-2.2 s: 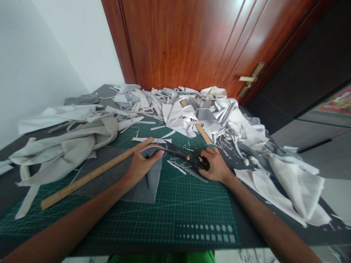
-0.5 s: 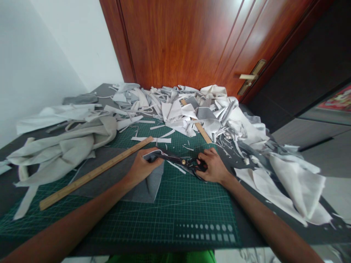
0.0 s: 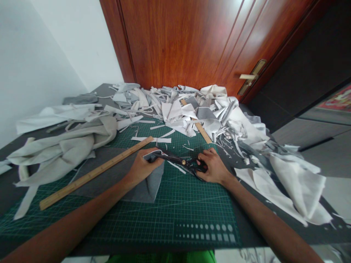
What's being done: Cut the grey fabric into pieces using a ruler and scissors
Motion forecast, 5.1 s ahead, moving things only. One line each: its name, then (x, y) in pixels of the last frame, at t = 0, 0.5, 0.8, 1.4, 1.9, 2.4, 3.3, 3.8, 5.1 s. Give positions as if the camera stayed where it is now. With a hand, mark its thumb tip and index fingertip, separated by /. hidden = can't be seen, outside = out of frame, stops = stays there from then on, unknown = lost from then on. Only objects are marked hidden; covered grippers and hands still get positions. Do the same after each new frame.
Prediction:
left hand: (162, 157)/(163, 161) (162, 157)/(162, 161) (162, 158)/(162, 161) (163, 157)/(163, 160) (163, 156)/(161, 161) (163, 155)/(162, 158) (163, 153)/(165, 152) stops

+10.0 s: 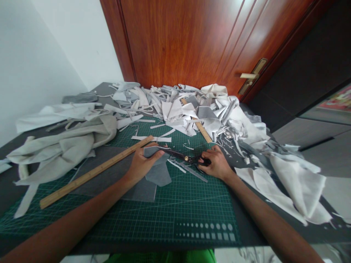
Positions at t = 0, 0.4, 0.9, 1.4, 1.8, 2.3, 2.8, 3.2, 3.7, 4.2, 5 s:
left hand: (164, 150)/(164, 149) (166, 153)/(168, 152) (168, 156)/(168, 157) (168, 159)/(169, 162) (168, 160)/(169, 164) (169, 160)/(170, 164) (170, 161)/(171, 162) (170, 161)/(170, 163) stops

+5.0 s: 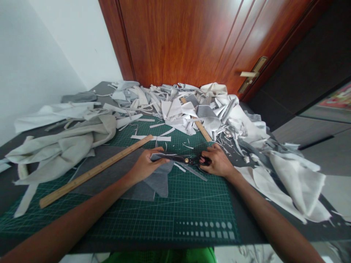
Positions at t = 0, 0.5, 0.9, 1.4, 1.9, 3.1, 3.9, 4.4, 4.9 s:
left hand: (169, 159)/(167, 162) (169, 159)/(166, 160) (169, 159)/(165, 161) (169, 159)/(165, 161) (169, 159)/(165, 161) (169, 159)/(165, 161) (168, 156)/(168, 156) (171, 165)/(172, 163) (172, 167)/(174, 166)

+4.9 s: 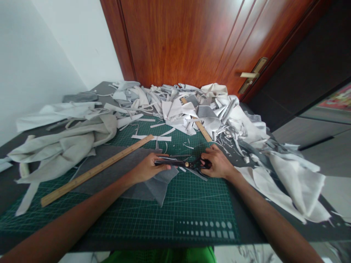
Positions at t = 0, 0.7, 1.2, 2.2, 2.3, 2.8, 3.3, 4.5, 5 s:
black tailor's scissors: (187, 164) (186, 165) (186, 166) (188, 158) (188, 157) (188, 157) (188, 160) stops
left hand: (173, 167)/(175, 166) (165, 171)/(176, 170) (166, 172)/(176, 171) (167, 161)/(172, 162) (170, 162)/(173, 163) (169, 157)/(170, 162) (169, 159)/(172, 161) stops

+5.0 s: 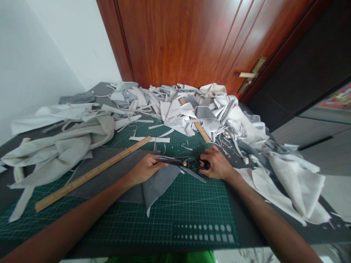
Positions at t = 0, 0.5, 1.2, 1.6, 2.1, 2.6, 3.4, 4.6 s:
black tailor's scissors: (185, 164) (183, 164) (184, 164) (184, 163) (184, 165) (184, 164) (184, 163) (189, 157)

